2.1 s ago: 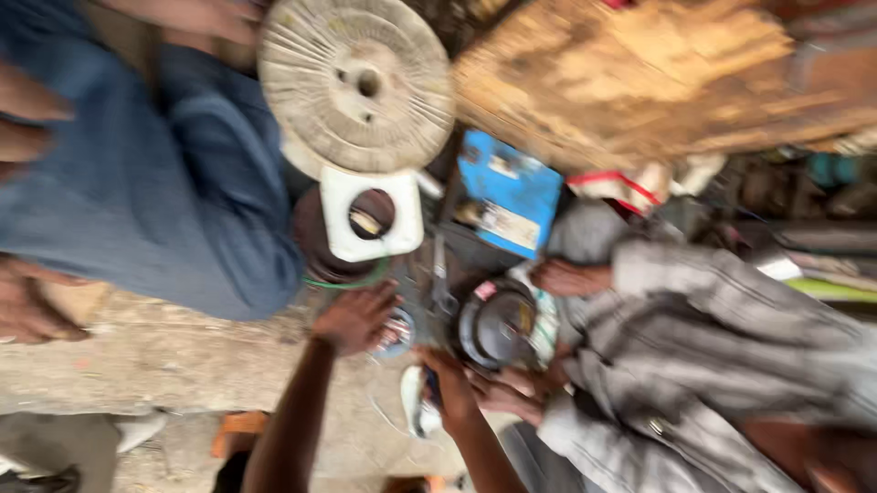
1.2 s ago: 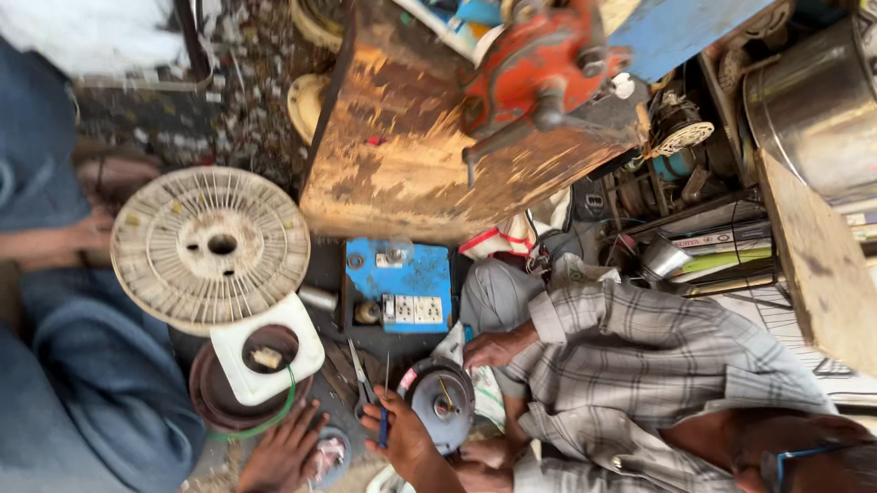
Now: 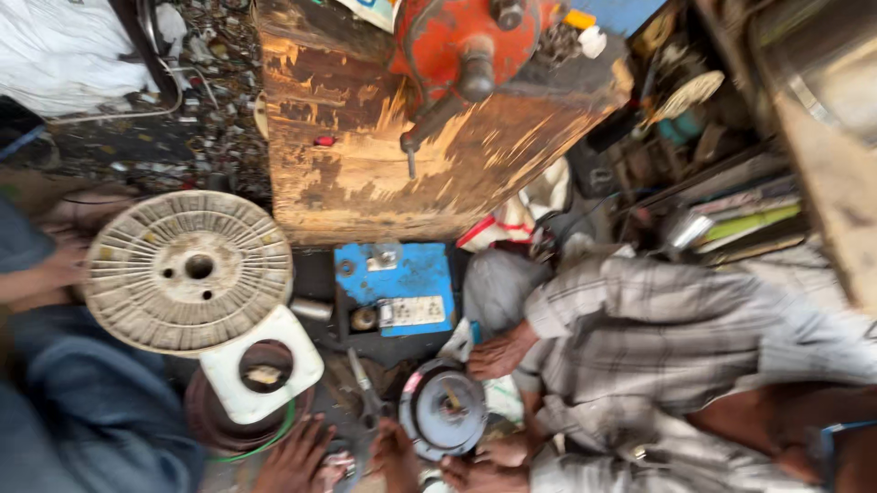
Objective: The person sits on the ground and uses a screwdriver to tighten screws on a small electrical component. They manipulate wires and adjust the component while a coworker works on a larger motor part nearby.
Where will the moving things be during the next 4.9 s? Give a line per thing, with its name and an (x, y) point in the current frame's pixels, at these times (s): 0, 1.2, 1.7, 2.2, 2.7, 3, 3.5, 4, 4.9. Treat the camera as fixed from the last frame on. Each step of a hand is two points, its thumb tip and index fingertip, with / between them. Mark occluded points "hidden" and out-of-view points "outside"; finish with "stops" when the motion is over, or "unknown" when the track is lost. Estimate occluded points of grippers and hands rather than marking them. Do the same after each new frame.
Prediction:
teal-handled screwdriver: hidden hidden hidden hidden hidden hidden hidden (512, 401) outside
left hand: (328, 463)/(328, 425) (309, 468)/(319, 429) (307, 447)/(318, 417) (296, 479)/(300, 459) (466, 441)/(462, 430) (458, 431)/(454, 423) (496, 436)/(500, 427) (505, 424)/(518, 413) (339, 474)/(342, 473)
right hand: (373, 433)/(374, 410) outside outside outside outside outside outside outside outside

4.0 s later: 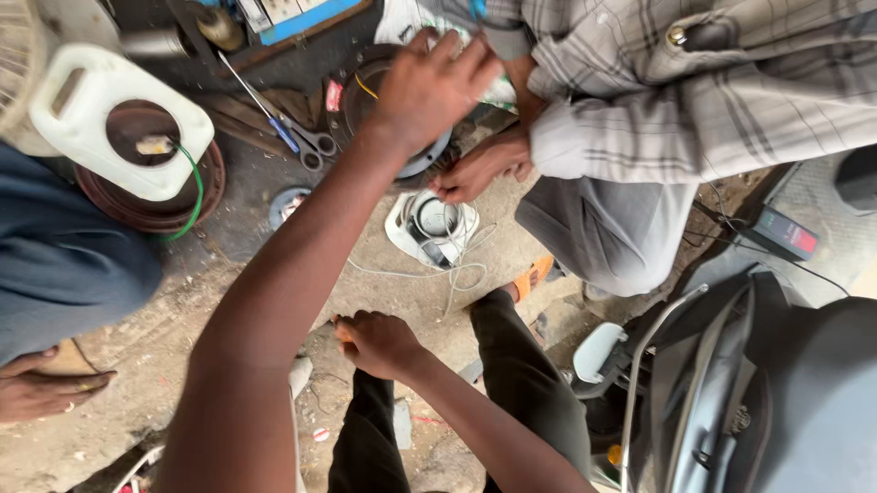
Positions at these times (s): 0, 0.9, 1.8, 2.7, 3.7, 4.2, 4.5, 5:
teal-handled screwdriver: (477, 11) (364, 201) (367, 182) (362, 179) (329, 138) (320, 137) (336, 139) (366, 165)
round blue-grey electrical component: (289, 208) (289, 208) (274, 149) (262, 147) (249, 140) (248, 149) stops
left hand: (475, 52)/(488, 27) (310, 182)/(317, 179) (322, 163)/(283, 142) (313, 158)/(271, 140) (309, 145)/(269, 127) (306, 146)/(268, 131) (310, 147)/(272, 133) (312, 145)/(277, 130)
right hand: (347, 334)/(343, 320) (383, 207)/(390, 195) (380, 192)/(383, 181) (377, 189)/(376, 178) (327, 135)/(348, 144) (322, 143)/(325, 125) (331, 138)/(349, 138) (365, 167)/(379, 166)

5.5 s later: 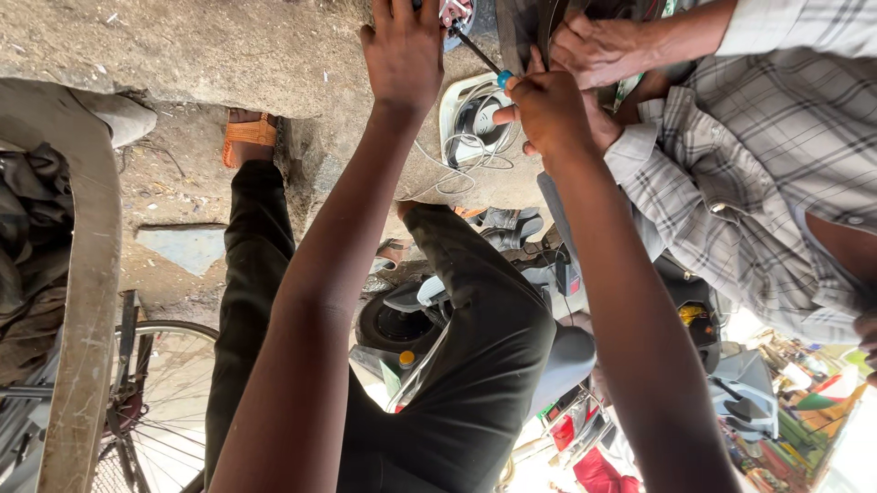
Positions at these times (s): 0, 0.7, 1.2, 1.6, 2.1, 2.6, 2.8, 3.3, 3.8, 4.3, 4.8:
teal-handled screwdriver: (504, 78) (521, 67) (514, 75) (511, 72) (510, 74) (525, 63) (526, 57) (491, 46) (460, 67) (430, 154) (449, 101)
round blue-grey electrical component: (454, 12) (455, 13) (443, 12) (439, 14) (436, 7) (435, 10) (437, 3) (426, 1) outside (504, 10) (520, 25)
left hand: (438, 25)/outside (443, 31)/outside (424, 40)/outside (427, 34)/outside (419, 39)/outside (426, 33)/outside (427, 33)/outside (411, 36)/outside (407, 27)/outside (389, 20)/outside outside
right hand: (513, 78)/(507, 92) (525, 66)/(530, 73) (517, 79)/(517, 86) (513, 71)/(521, 85) (516, 71)/(516, 80) (526, 59)/(530, 71) (525, 51)/(536, 61) (493, 57)/(505, 53) (475, 96)/(478, 83) (429, 174)/(419, 167) (449, 126)/(440, 106)

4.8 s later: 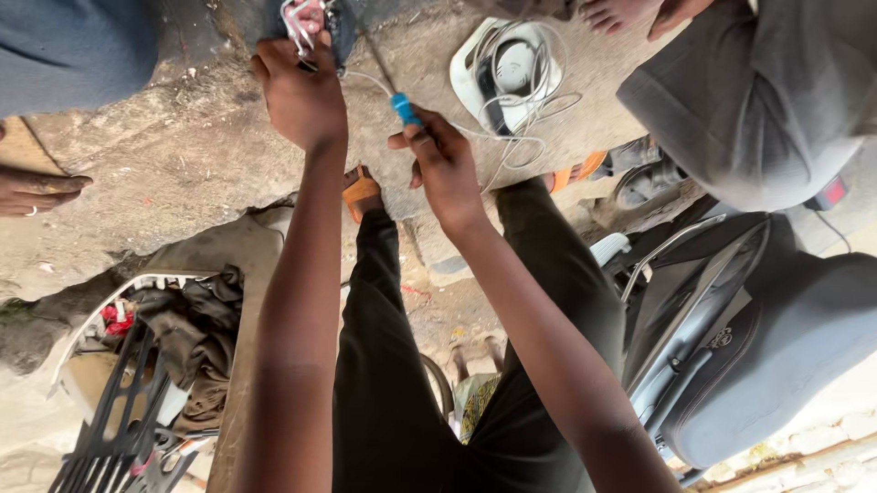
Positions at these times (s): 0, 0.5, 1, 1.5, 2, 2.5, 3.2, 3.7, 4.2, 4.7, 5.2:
teal-handled screwdriver: (399, 101) (403, 102) (420, 85) (504, 159) (544, 148) outside stops
round blue-grey electrical component: (311, 23) outside stops
coiled white power cord with black piece: (517, 79) (517, 79) (517, 79) (517, 79) (517, 79) (517, 79) (517, 79) (517, 79) (517, 79) (509, 57) (571, 144)
black ring: (517, 67) (517, 67) (517, 67) (517, 67) (517, 67) (517, 67) (517, 67) (517, 67) (517, 67) (517, 67) (569, 127)
left hand: (317, 45)/(286, 48) (328, 147)/(320, 148) (388, 307)/(361, 316) (405, 262)/(395, 276) (397, 317)/(385, 313) (389, 338)/(357, 320) (354, 305)/(340, 309) (345, 297)/(332, 305) (376, 272)/(371, 269) (378, 272)/(374, 270) (391, 284)/(389, 278)
right hand: (417, 124)/(409, 105) (421, 119)/(412, 100) (440, 115)/(436, 92) (509, 173)/(503, 173) (552, 165)/(542, 165) (620, 191)/(621, 163) (490, 357)/(489, 353) (422, 385)/(429, 376) (491, 137)/(535, 65) (522, 89)/(531, 72) (610, 182)/(605, 172)

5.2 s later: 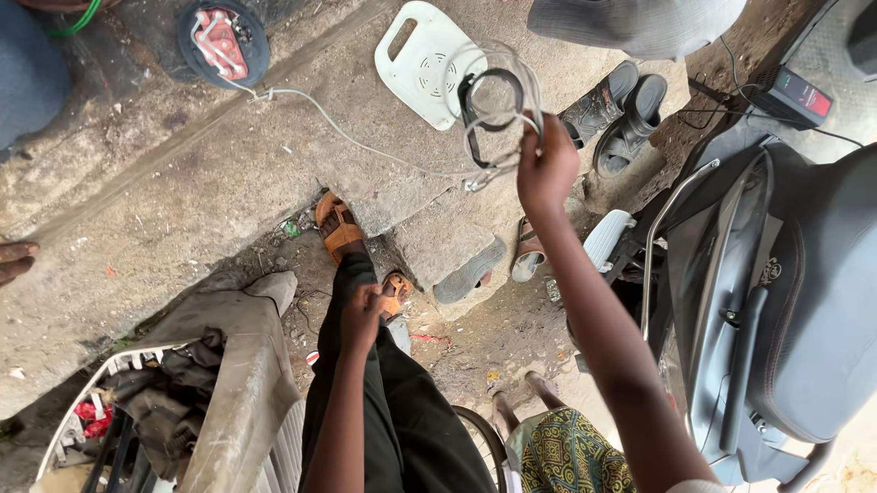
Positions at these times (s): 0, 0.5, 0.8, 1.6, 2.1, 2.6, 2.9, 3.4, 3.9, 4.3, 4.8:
coiled white power cord with black piece: (493, 107) (507, 221) (482, 222) (454, 94) (404, 84) (394, 98) (380, 104) (410, 97) (391, 198) (363, 205) (331, 179)
black ring: (492, 99) (499, 210) (490, 199) (379, 217) (244, 144) (206, 124) outside hidden hidden hidden hidden
left hand: (384, 286)/(385, 287) (429, 230)/(443, 220) (459, 206)/(460, 189) (384, 204)/(384, 201) (229, 156)/(249, 165) (203, 130)/(217, 135) outside (308, 160)/(334, 165) (351, 204)/(383, 202) (360, 203)/(375, 206) (335, 208)/(339, 207)
right hand: (533, 126)/(528, 120) (554, 263)/(552, 249) (544, 257)/(541, 241) (526, 120)/(523, 114) (454, 120)/(450, 118) (412, 135)/(414, 137) (392, 140)/(398, 150) (442, 141)/(440, 145) (453, 199)/(441, 204) (386, 230)/(387, 228) (401, 177)/(387, 163)

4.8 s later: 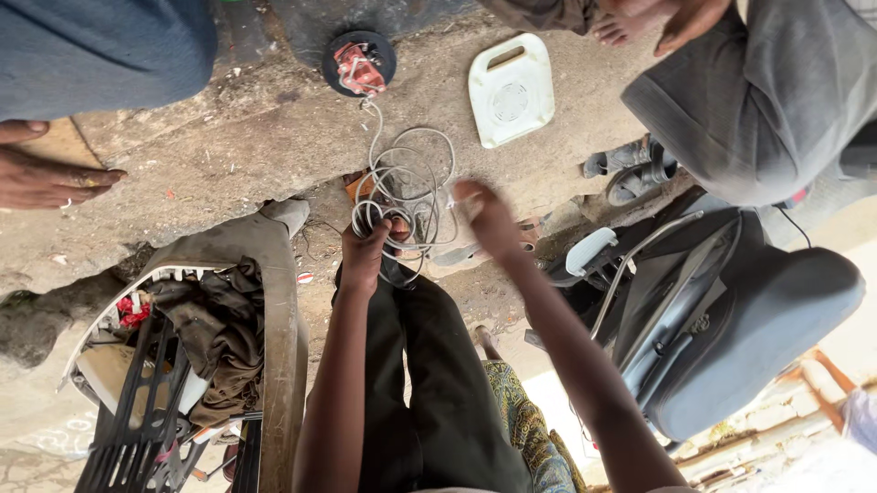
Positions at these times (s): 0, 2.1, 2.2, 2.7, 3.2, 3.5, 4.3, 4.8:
round blue-grey electrical component: (359, 64) (317, 142) (315, 147) (267, 99) (267, 99) (267, 99) (288, 101) (263, 109)
coiled white power cord with black piece: (401, 203) (237, 152) (240, 154) (249, 160) (257, 157) (217, 121) stops
left hand: (391, 222)/(393, 219) (212, 158)/(231, 152) (214, 155)/(232, 149) (217, 170)/(224, 189) (225, 184)/(240, 189) (216, 167)/(224, 154) (344, 104)/(319, 106) (320, 101)/(323, 103)
right hand: (465, 208)/(455, 189) outside outside (485, 77)/(522, 65) (478, 74)/(517, 61) (476, 53)/(515, 44) (450, 6)/outside outside

